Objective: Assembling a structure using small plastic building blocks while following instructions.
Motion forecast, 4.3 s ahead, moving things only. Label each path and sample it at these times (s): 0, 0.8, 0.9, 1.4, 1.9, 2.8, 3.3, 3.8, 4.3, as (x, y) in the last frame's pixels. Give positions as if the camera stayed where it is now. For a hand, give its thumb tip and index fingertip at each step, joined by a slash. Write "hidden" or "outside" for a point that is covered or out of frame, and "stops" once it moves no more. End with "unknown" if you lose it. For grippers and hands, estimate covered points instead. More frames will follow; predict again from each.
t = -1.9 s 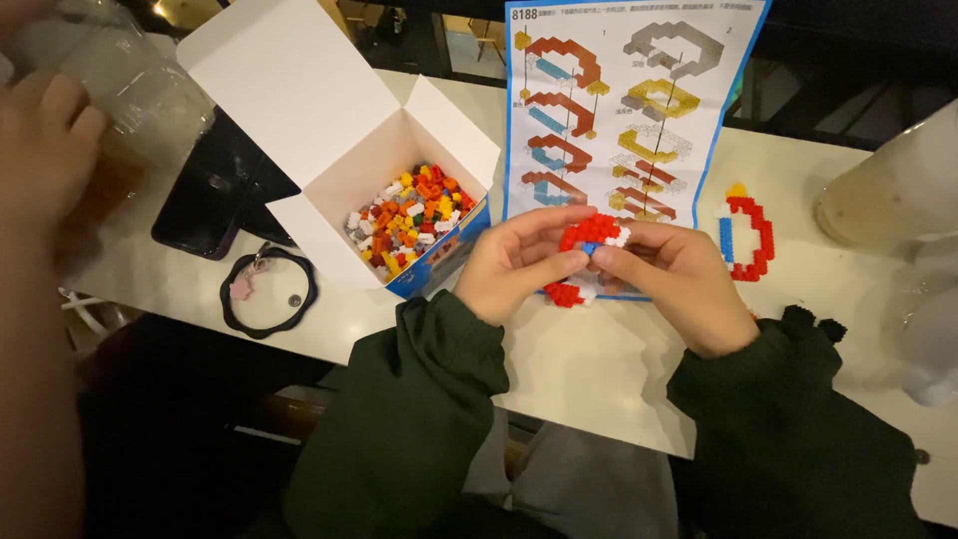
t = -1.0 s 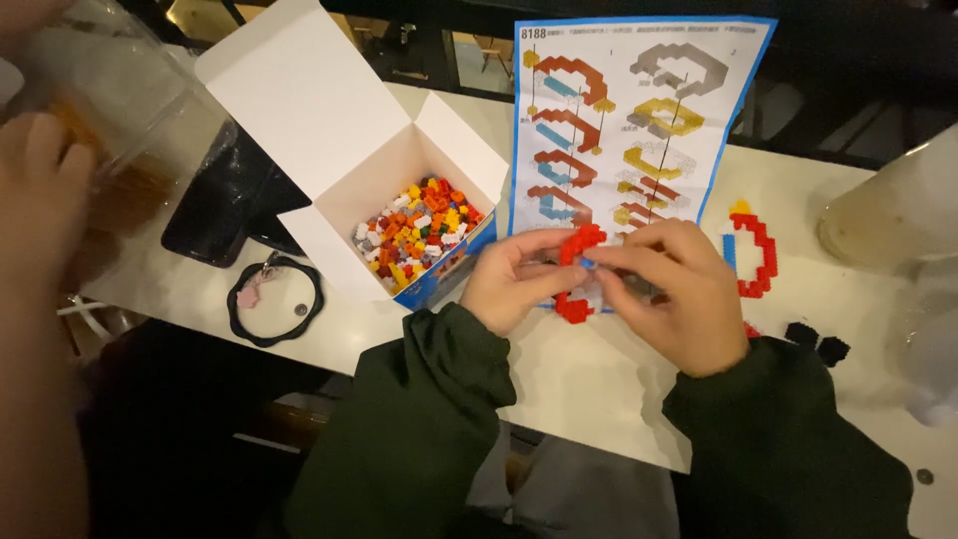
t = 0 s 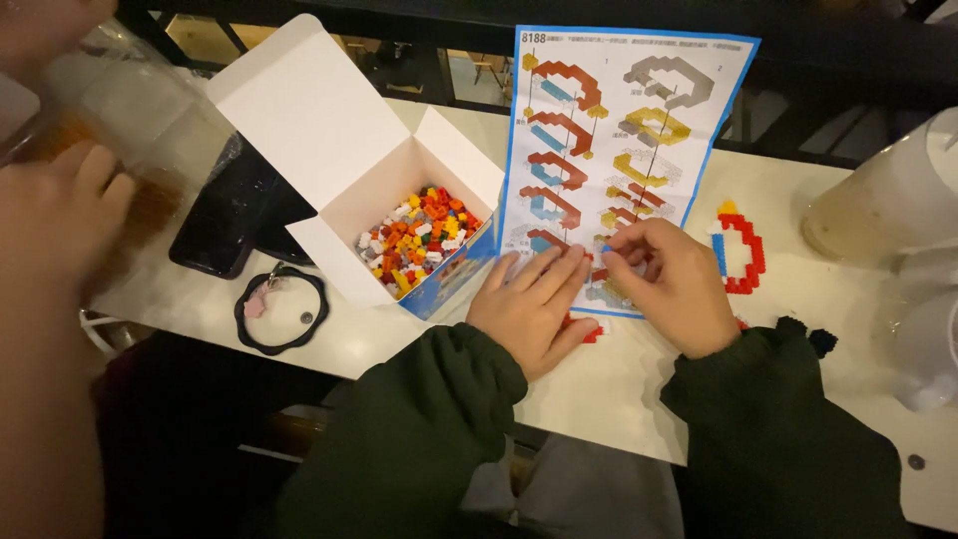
red, white and blue block assembly: (581, 325) (601, 340) (603, 346) (598, 295) (590, 293) (579, 294) (572, 292) (560, 290) (587, 295)
small blue brick: (606, 250) (614, 242) (615, 242) (626, 249) (579, 283) stops
left hand: (590, 318)/(589, 260) (561, 345)/(577, 295) (561, 350)/(581, 302) (566, 302)/(568, 265) (566, 303)/(566, 269) (566, 300)/(566, 269) (567, 301)/(566, 271) (564, 297)/(555, 278) (570, 301)/(567, 270)
right hand: (609, 258)/(615, 247) (617, 251)/(619, 240) (617, 250)/(620, 238) (629, 256)/(632, 244) (588, 290)/(587, 275) (582, 296)/(581, 280) (585, 284)/(590, 285) (593, 287)/(594, 310) (627, 307)/(590, 279)

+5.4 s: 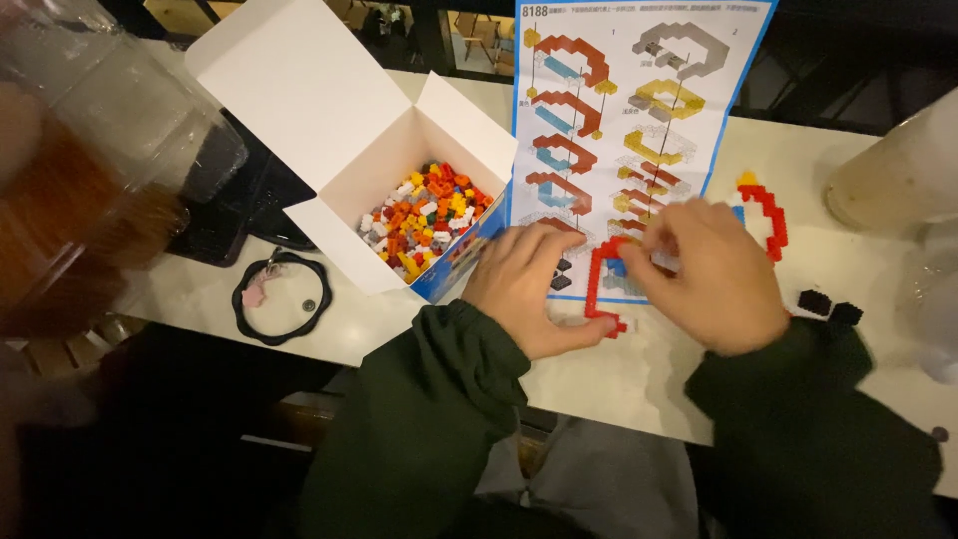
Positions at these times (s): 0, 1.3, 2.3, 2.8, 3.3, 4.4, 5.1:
red, white and blue block assembly: (605, 281) (591, 246) (594, 246) (596, 245) (545, 253) hidden (603, 252)
left hand: (606, 326)/(582, 242) (592, 308)/(592, 256) (591, 302)/(592, 263) (586, 299)/(590, 260) (590, 300)/(589, 253) (109, 156)/(120, 97) (89, 114)/(93, 80)
right hand: (624, 254)/(644, 258) (618, 289)/(623, 231) (675, 253)/(684, 227) (784, 394)/(781, 366) (467, 190)/(457, 180) (450, 182)/(447, 184) (560, 185)/(564, 181)

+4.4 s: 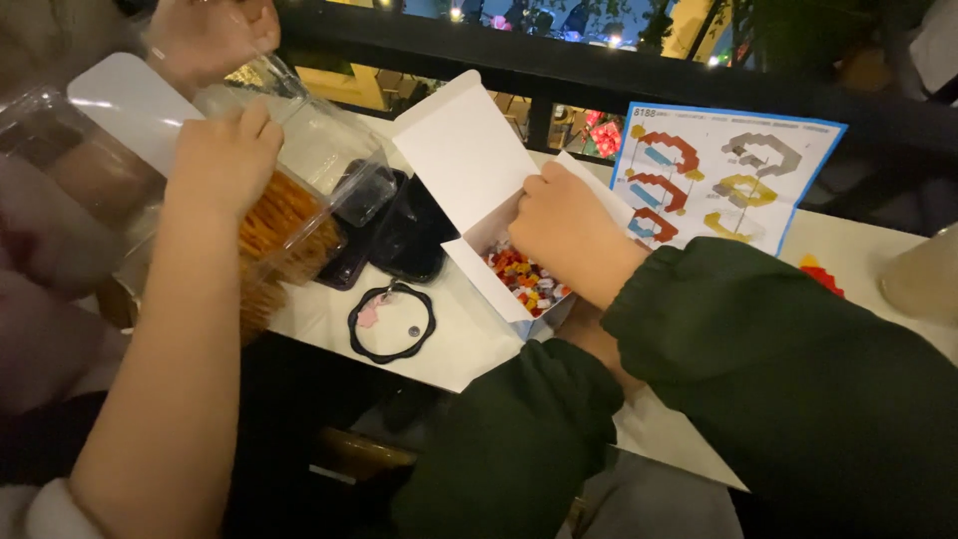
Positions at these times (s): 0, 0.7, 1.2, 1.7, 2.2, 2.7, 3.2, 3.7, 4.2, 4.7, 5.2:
red, white and blue block assembly: hidden (662, 315) (643, 312) (621, 300) (621, 297) (628, 302) (639, 304) (648, 315) (661, 318) stops
small blue brick: hidden (670, 323) (656, 310) (639, 296) (639, 292) (645, 299) (651, 299) (659, 309) (665, 313) stops
small blue brick: hidden (666, 244) (717, 325) (671, 328) (671, 327) (666, 334) (673, 325) stops
left hand: (257, 188)/(278, 142) (245, 152)/(255, 126) (230, 123)/(237, 137) (203, 131)/(213, 119) (172, 158)/(190, 130) (179, 163)/(209, 151) (224, 212)/(227, 202) (486, 288)/(489, 269) (644, 333)/(657, 322) stops
right hand: (542, 238)/(540, 239) (671, 251)/(674, 248) (712, 337)/(712, 312) (673, 341)/(680, 323) (677, 342)/(674, 324) (667, 346)/(670, 329) (678, 337)/(683, 321) (682, 336)/(684, 328) stops

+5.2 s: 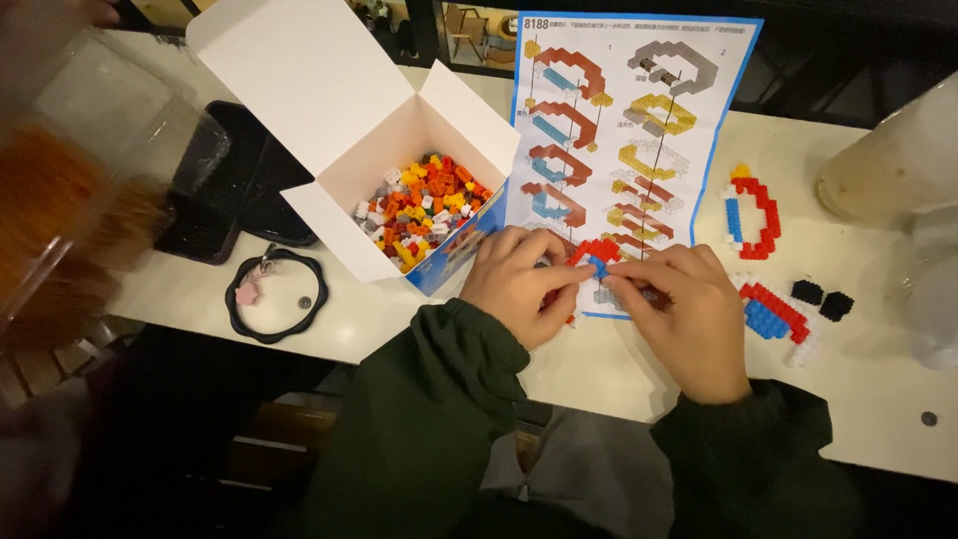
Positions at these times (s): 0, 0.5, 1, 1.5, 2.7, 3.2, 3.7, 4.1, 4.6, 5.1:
red, white and blue block assembly: (588, 269) (587, 271) (587, 273) (591, 274) (586, 277) (581, 277) (570, 293) (574, 272) (575, 297) (575, 297)
open cardboard box of blocks: (415, 196) (415, 196) (415, 196) (415, 196) (415, 196) (415, 196) (415, 196) (411, 193) (413, 212) (421, 230)
left hand: (572, 284)/(587, 276) (573, 285)/(587, 277) (573, 285)/(584, 281) (573, 284)/(585, 275) (573, 288)/(580, 283) (572, 281)/(593, 270) (595, 306)/(588, 268) (587, 286)/(592, 263) (463, 362)/(417, 382) (436, 282)/(318, 182)
right hand: (616, 279)/(616, 272) (617, 279)/(618, 271) (618, 279)/(618, 273) (618, 279)/(617, 271) (612, 274)/(613, 273) (611, 295)/(613, 287) (454, 164)/(482, 59) (477, 160)/(493, 145) (482, 199)/(511, 175) (498, 193)/(494, 185)

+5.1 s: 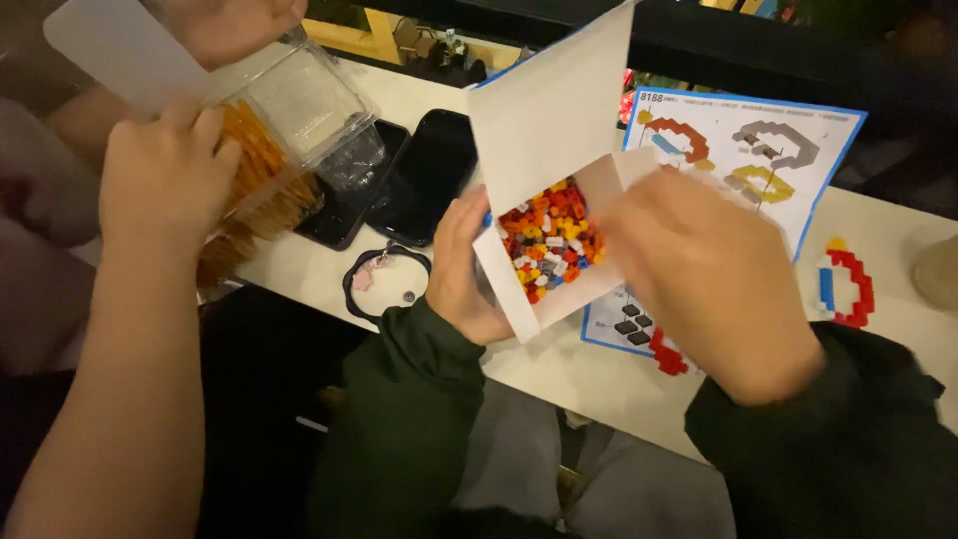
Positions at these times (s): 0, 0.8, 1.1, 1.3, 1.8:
open cardboard box of blocks: (554, 247) (559, 254) (541, 241) (533, 222) (522, 203)
small blue brick: hidden hidden hidden (674, 241) (717, 336)
left hand: (556, 295)/(485, 192) (563, 307)/(499, 203) (567, 303)/(489, 195) (562, 292)/(480, 183) (536, 266)/(436, 179)
right hand: (633, 225)/(636, 217) (604, 257)/(597, 274) (600, 257)/(597, 259) (679, 266)/(673, 259) (724, 351)/(727, 342)

